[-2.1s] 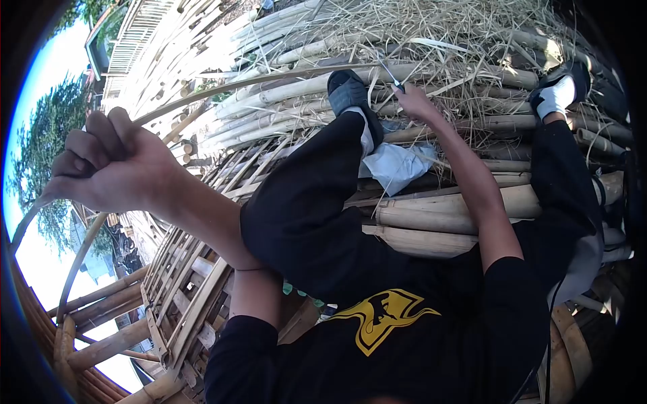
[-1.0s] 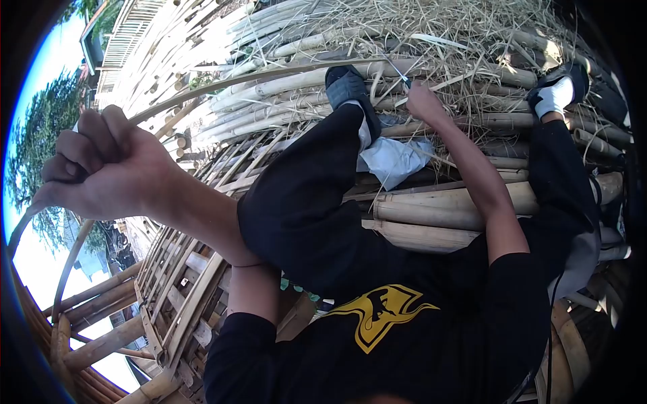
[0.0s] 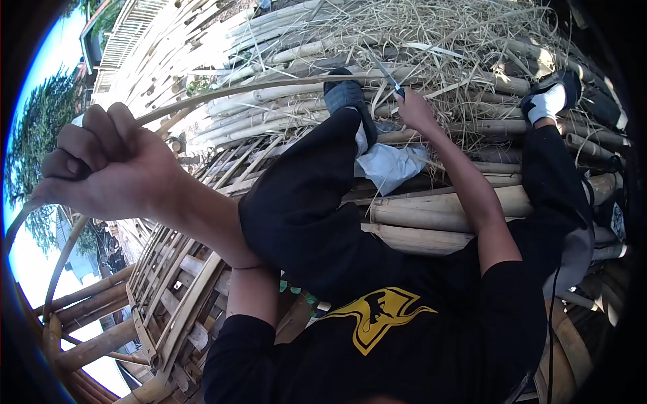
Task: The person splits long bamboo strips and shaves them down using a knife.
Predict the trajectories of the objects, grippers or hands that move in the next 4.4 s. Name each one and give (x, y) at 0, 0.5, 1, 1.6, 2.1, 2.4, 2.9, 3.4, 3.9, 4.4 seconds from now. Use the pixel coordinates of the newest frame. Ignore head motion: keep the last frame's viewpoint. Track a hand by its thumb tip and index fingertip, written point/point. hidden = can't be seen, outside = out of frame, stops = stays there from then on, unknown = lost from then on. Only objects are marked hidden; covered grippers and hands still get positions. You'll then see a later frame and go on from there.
long thin bamboo strip: (233, 91) (240, 99) (235, 102) (238, 98) (215, 114) (205, 88) (161, 72) (176, 94) (174, 108) (188, 66)
black-handled knife: (395, 85) (406, 109) (404, 84) (313, 124) (455, 68) (450, 21) (423, 38) (413, 76) (420, 84) (460, 3)
left hand: (31, 220)/(81, 176) (35, 217)/(86, 175) (45, 250)/(82, 214) (40, 225)/(83, 190) unknown
right hand: (396, 94)/(406, 95) (410, 114)/(413, 106) (410, 87)/(411, 97) (343, 134)/(346, 119) (453, 70)/(458, 81) (451, 29)/(451, 47) (425, 39)/(428, 56) (413, 74)/(420, 83) (421, 89)/(426, 93) (471, 13)/(462, 49)

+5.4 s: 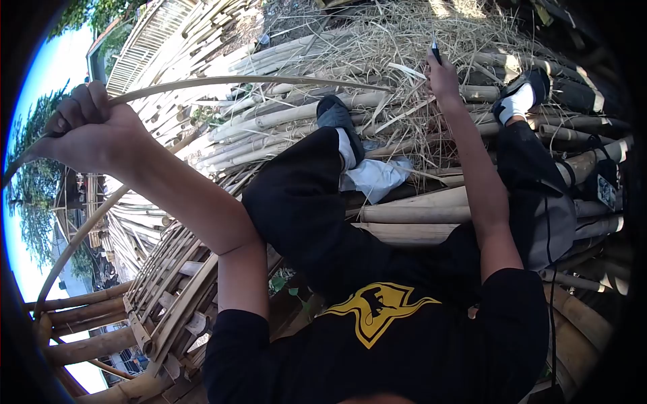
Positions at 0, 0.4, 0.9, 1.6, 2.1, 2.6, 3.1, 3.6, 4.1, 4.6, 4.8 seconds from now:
long thin bamboo strip: (227, 80) (234, 51) (273, 48) outside (459, 64) (452, 74) (430, 87) (389, 107) (402, 123) (402, 130) (402, 132)
black-handled knife: (434, 46) (443, 9) (423, 95) (435, 83) (469, 54) (477, 49) (436, 70) (391, 84) (411, 149) (409, 160) (407, 162)
right hand: (426, 51)/(427, 66) (433, 30)/(441, 51) (421, 115)/(424, 102) (431, 109)/(436, 101) (452, 68)/(450, 81) (457, 36)/(453, 46) (420, 80)/(422, 92) (398, 103)/(412, 98) (421, 163)/(435, 162) (418, 170)/(430, 170) (415, 174)/(427, 172)

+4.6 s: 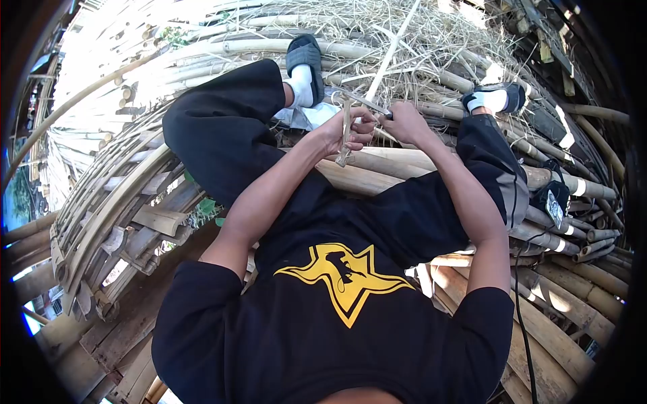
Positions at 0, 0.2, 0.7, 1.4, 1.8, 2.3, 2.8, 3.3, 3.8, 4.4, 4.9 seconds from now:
long thin bamboo strip: (382, 71) (381, 72) (390, 82) (377, 68) (378, 67) (376, 59) (394, 57) (376, 65) (373, 70) (379, 58) (371, 61)
black-handled knife: (374, 107) (372, 108) (406, 79) (369, 100) (364, 107) (367, 91) (388, 70) (360, 99) (361, 104) (369, 89) (407, 65)
left hand: (373, 120)/(367, 121) (375, 128)/(370, 124) (379, 146)/(366, 140) (375, 115)/(364, 117) (375, 125)/(357, 119) (370, 115)/(356, 110) (376, 104)/(366, 114) (360, 106)/(351, 121) (362, 107)/(351, 120) (360, 96)/(350, 110) (352, 107)/(344, 123)
right hand: (382, 118)/(393, 122) (377, 120)/(389, 123) (409, 94)/(417, 98) (386, 113)/(394, 113) (381, 121)/(383, 113) (385, 101)/(392, 101) (397, 84)/(401, 85) (378, 113)/(386, 113) (379, 115)/(386, 113) (385, 91)/(395, 92) (414, 83)/(421, 85)

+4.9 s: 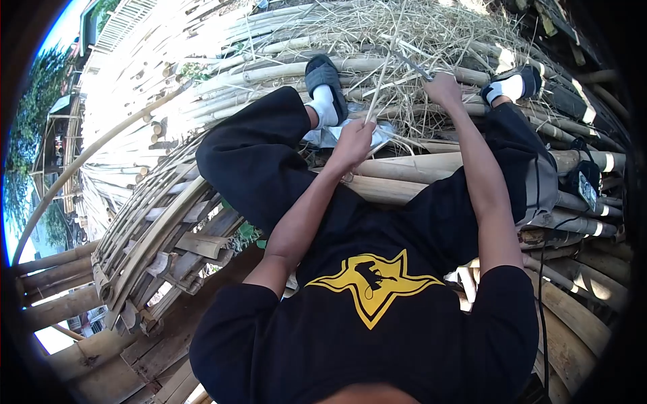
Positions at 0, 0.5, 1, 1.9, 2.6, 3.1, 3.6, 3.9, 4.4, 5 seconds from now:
long thin bamboo strip: (382, 73) (384, 72) (397, 87) (383, 93) (381, 94) (388, 92) (379, 89) (382, 94) (382, 92) (383, 86)
black-handled knife: (419, 70) (411, 79) (410, 85) (393, 108) (385, 113) (407, 88) (411, 98) (395, 88) (390, 99) (390, 95)
left hand: (372, 121)/(368, 138) (377, 116)/(381, 131) (397, 125)/(398, 142) (381, 118)/(382, 129) (379, 122)/(374, 127) (383, 123)/(378, 128) (374, 122)/(373, 127) (381, 118)/(382, 129) (375, 108)/(384, 119) (372, 107)/(380, 115)
right hand: (429, 87)/(437, 87) (420, 96)/(428, 96) (394, 88)/(402, 103) (405, 118)/(418, 118) (402, 122)/(409, 118) (419, 99)/(427, 97) (406, 108)/(421, 116) (397, 104)/(410, 105) (398, 105)/(409, 114) (400, 99)/(411, 105)

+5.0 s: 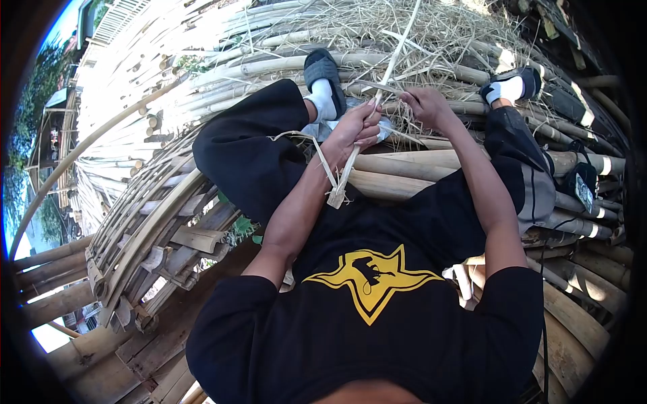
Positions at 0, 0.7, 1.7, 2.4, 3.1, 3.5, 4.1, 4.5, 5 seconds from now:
long thin bamboo strip: (384, 81) (380, 85) (379, 88) (388, 92) (388, 91) (388, 93) stops
black-handled knife: (390, 90) (409, 81) (438, 76) (412, 85) (412, 83) (409, 80) (410, 81) (411, 81) (405, 81)
left hand: (373, 102)/(380, 110) (372, 102)/(383, 111) (381, 106)/(382, 116) (389, 114)/(392, 127) (391, 115)/(385, 134) stops
right hand: (401, 95)/(412, 101) (407, 84)/(417, 97) (425, 77)/(435, 92) (413, 93)/(426, 101) (414, 91)/(429, 96) (421, 92)/(431, 91) (421, 91)/(432, 90) (421, 91)/(431, 90) (415, 95)/(425, 93)

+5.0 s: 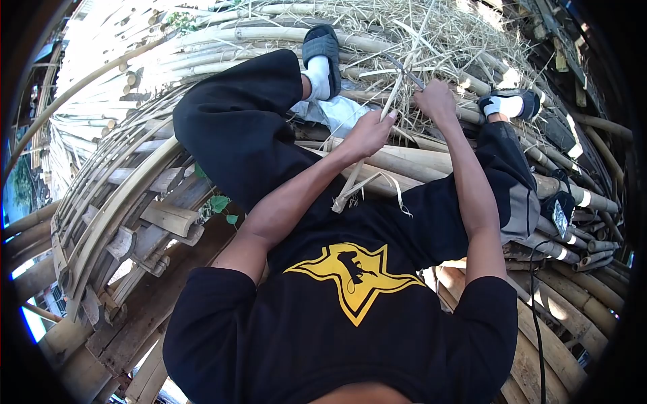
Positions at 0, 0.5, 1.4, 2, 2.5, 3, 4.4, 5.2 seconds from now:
long thin bamboo strip: (395, 90) (402, 90) (394, 87) (396, 89) (406, 88) (392, 90) (401, 68) (396, 82)
black-handled knife: (412, 77) (418, 76) (416, 86) (412, 80) (431, 74) (417, 85) (470, 58) (412, 83)
left hand: (396, 112)/(385, 128) (399, 115)/(390, 131) (391, 111)/(384, 124) (390, 115)/(382, 125) (395, 116)/(384, 127) (387, 114)/(379, 128) (391, 95)/(380, 111) (384, 95)/(392, 117)
right hand: (420, 93)/(430, 93) (429, 86)/(436, 87) (420, 98)/(428, 98) (421, 92)/(428, 91) (437, 83)/(449, 84) (419, 96)/(427, 97) (463, 60)/(470, 70) (413, 92)/(422, 103)

